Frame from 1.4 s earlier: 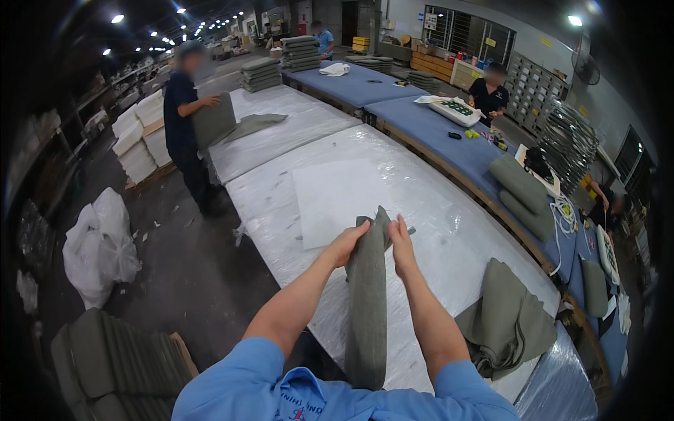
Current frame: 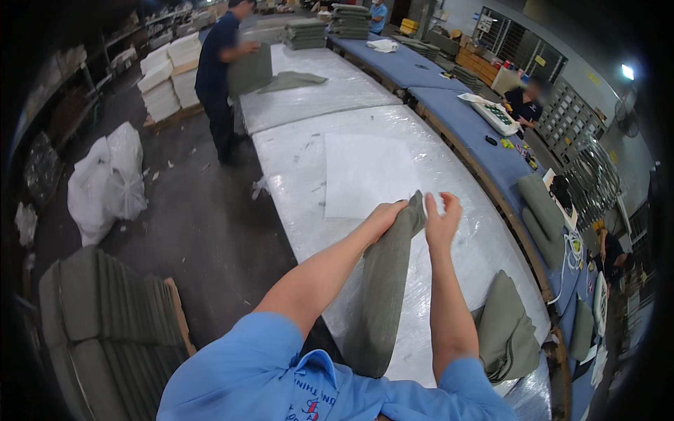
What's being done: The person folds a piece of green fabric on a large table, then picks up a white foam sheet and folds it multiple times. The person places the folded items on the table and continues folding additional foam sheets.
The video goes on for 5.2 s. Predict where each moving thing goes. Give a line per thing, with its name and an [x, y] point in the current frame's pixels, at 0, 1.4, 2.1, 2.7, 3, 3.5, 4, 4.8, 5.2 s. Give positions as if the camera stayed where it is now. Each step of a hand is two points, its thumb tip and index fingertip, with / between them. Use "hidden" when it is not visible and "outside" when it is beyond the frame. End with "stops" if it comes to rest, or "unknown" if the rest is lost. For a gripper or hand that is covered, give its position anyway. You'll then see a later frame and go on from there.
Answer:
green covered cushion: [385, 289] [386, 298] [361, 327] [350, 339] [352, 340] [354, 337] [352, 336] [355, 335] [372, 332]
left hand: [406, 200]/[409, 216] [313, 230]/[333, 247] [325, 304]/[330, 307] [356, 309]/[350, 292] [359, 292]/[359, 278] [363, 280]/[363, 278] [360, 274]/[359, 274] [356, 274]/[343, 274] [314, 280]/[315, 281]
right hand: [427, 196]/[443, 191] [479, 321]/[454, 313] [413, 356]/[411, 347] [372, 317]/[385, 307] [388, 302]/[396, 294] [384, 289]/[387, 295] [377, 281]/[378, 291] [393, 285]/[395, 293] [429, 332]/[424, 329]

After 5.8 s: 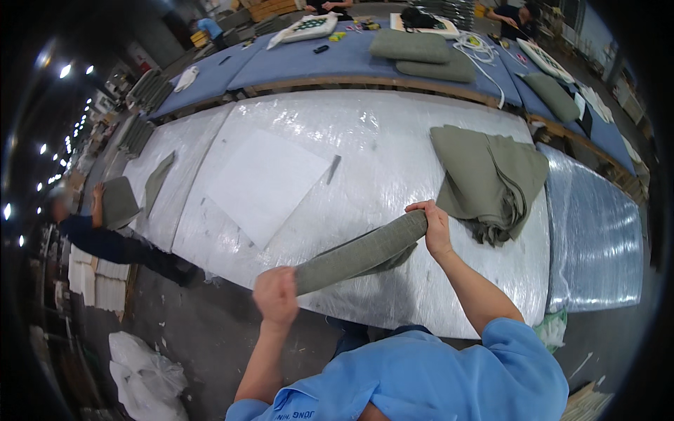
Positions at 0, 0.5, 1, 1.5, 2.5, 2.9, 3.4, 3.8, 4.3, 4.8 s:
green covered cushion: [360, 256] [344, 256] [348, 251] [354, 280] [381, 309] [380, 309] [378, 305] [334, 347] [284, 391] outside
left hand: [290, 274]/[290, 267] [357, 270]/[340, 237] [331, 273]/[301, 258] [292, 304]/[295, 295] [322, 281]/[314, 297] [311, 278]/[306, 290] [342, 335]/[344, 342] [313, 383]/[315, 383] outside outside
right hand: [430, 198]/[409, 209] [371, 252]/[369, 236] [381, 252]/[387, 213] [422, 252]/[422, 237] [395, 242]/[422, 244] [404, 229]/[417, 240] [439, 284]/[435, 284] [380, 312]/[396, 304] [292, 350]/[299, 330] outside

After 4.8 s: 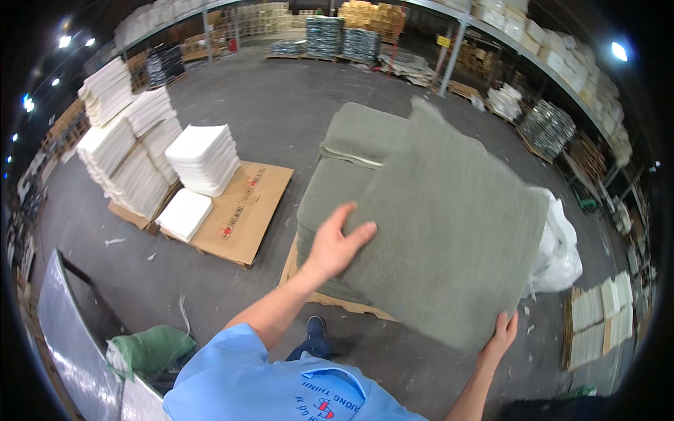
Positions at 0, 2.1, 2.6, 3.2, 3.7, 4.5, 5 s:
white foam pad: [184, 214] [184, 214] [184, 214] [181, 217] [169, 205] [146, 284] [157, 376]
left hand: [374, 228]/[357, 206] [165, 269]/[167, 271] [184, 233]/[188, 237] [187, 229]/[188, 230] [176, 230]/[179, 233] [202, 353]/[214, 343] [205, 400]/[221, 400]
right hand: [504, 312]/[508, 301] [200, 215]/[207, 206] [180, 234]/[189, 242] [189, 231]/[193, 239] [176, 200]/[180, 207] [122, 248]/[130, 252] [118, 327]/[124, 335]

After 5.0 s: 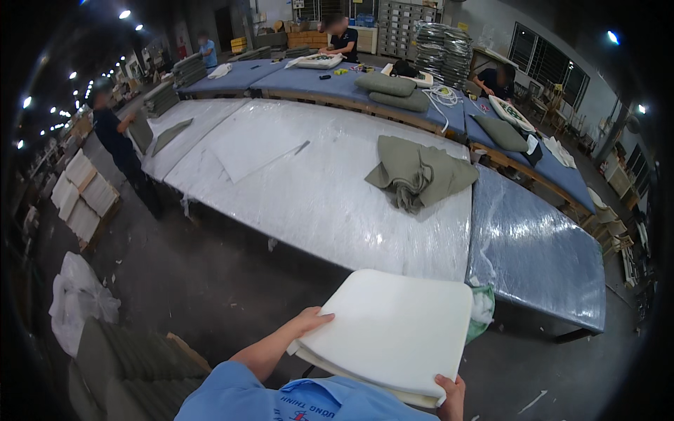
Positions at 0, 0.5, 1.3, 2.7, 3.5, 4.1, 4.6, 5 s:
white foam pad: [390, 332] [349, 218] [344, 222] [342, 227] [360, 213] [384, 213] stops
left hand: [337, 315]/[329, 315] [294, 227]/[283, 226] [288, 236]/[283, 235] [289, 238]/[281, 238] [321, 193]/[321, 191] [444, 113]/[458, 80] [519, 149]/[536, 122] [501, 217]/[504, 220]
right hand: [439, 376]/[439, 365] [401, 252]/[397, 255] [403, 211]/[422, 226] [456, 230]/[456, 230] [397, 238]/[407, 244] [443, 311]/[449, 314] [462, 315]/[468, 312] [463, 315]/[468, 307]

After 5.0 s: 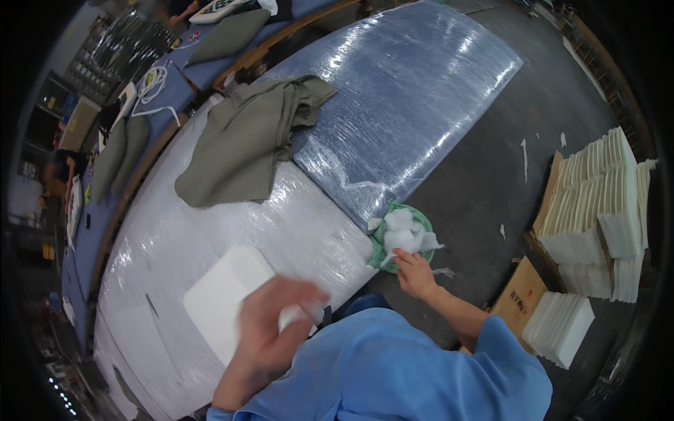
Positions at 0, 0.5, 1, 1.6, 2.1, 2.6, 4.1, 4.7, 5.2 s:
white fiber batting piece: [403, 236] [391, 236] [407, 235] [375, 270] [354, 290] [322, 288] [233, 341] [249, 340] [229, 348]
left hand: [316, 310]/[323, 292] [370, 256]/[370, 251] [350, 263]/[349, 255] [369, 277]/[376, 270] [328, 300]/[338, 292] [290, 294]/[295, 281] [224, 366]/[223, 356] [238, 359]/[241, 354] [221, 353]/[210, 332]
right hand: [399, 271]/[395, 259] [406, 255]/[402, 242] [452, 234]/[455, 233] [385, 283]/[375, 272] [389, 250]/[381, 240] [398, 250]/[395, 238] [241, 306]/[244, 306] [259, 309]/[263, 309] [228, 326]/[230, 328]

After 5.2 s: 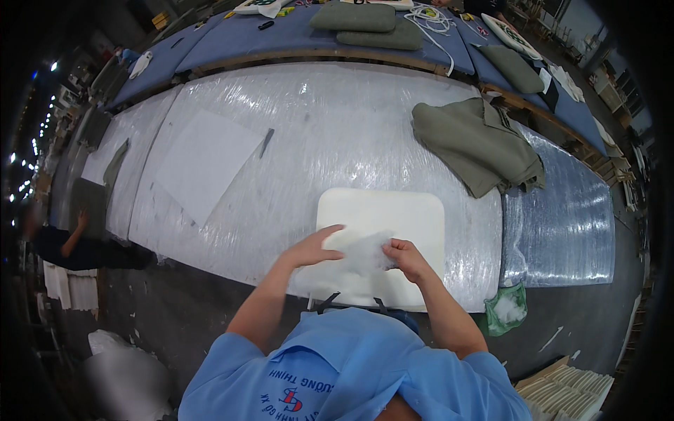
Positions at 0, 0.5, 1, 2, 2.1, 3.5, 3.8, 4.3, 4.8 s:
white fiber batting piece: [358, 263] [363, 267] [364, 266] [374, 272] [372, 274] [302, 307] [303, 308] [302, 310] [311, 300]
left hand: [341, 258]/[342, 230] [365, 262]/[367, 256] [366, 266]/[363, 258] [372, 262]/[372, 252] [379, 264]/[377, 262] [289, 285]/[295, 280] [290, 284]/[296, 278] [288, 291]/[294, 287] [315, 259]/[319, 253]
right hand: [382, 246]/[376, 248] [396, 246]/[402, 222] [376, 264]/[376, 262] [396, 251]/[391, 254] [392, 249]/[386, 254] [339, 199]/[340, 201] [339, 195]/[340, 196] [341, 198]/[346, 196] [338, 205]/[344, 211]

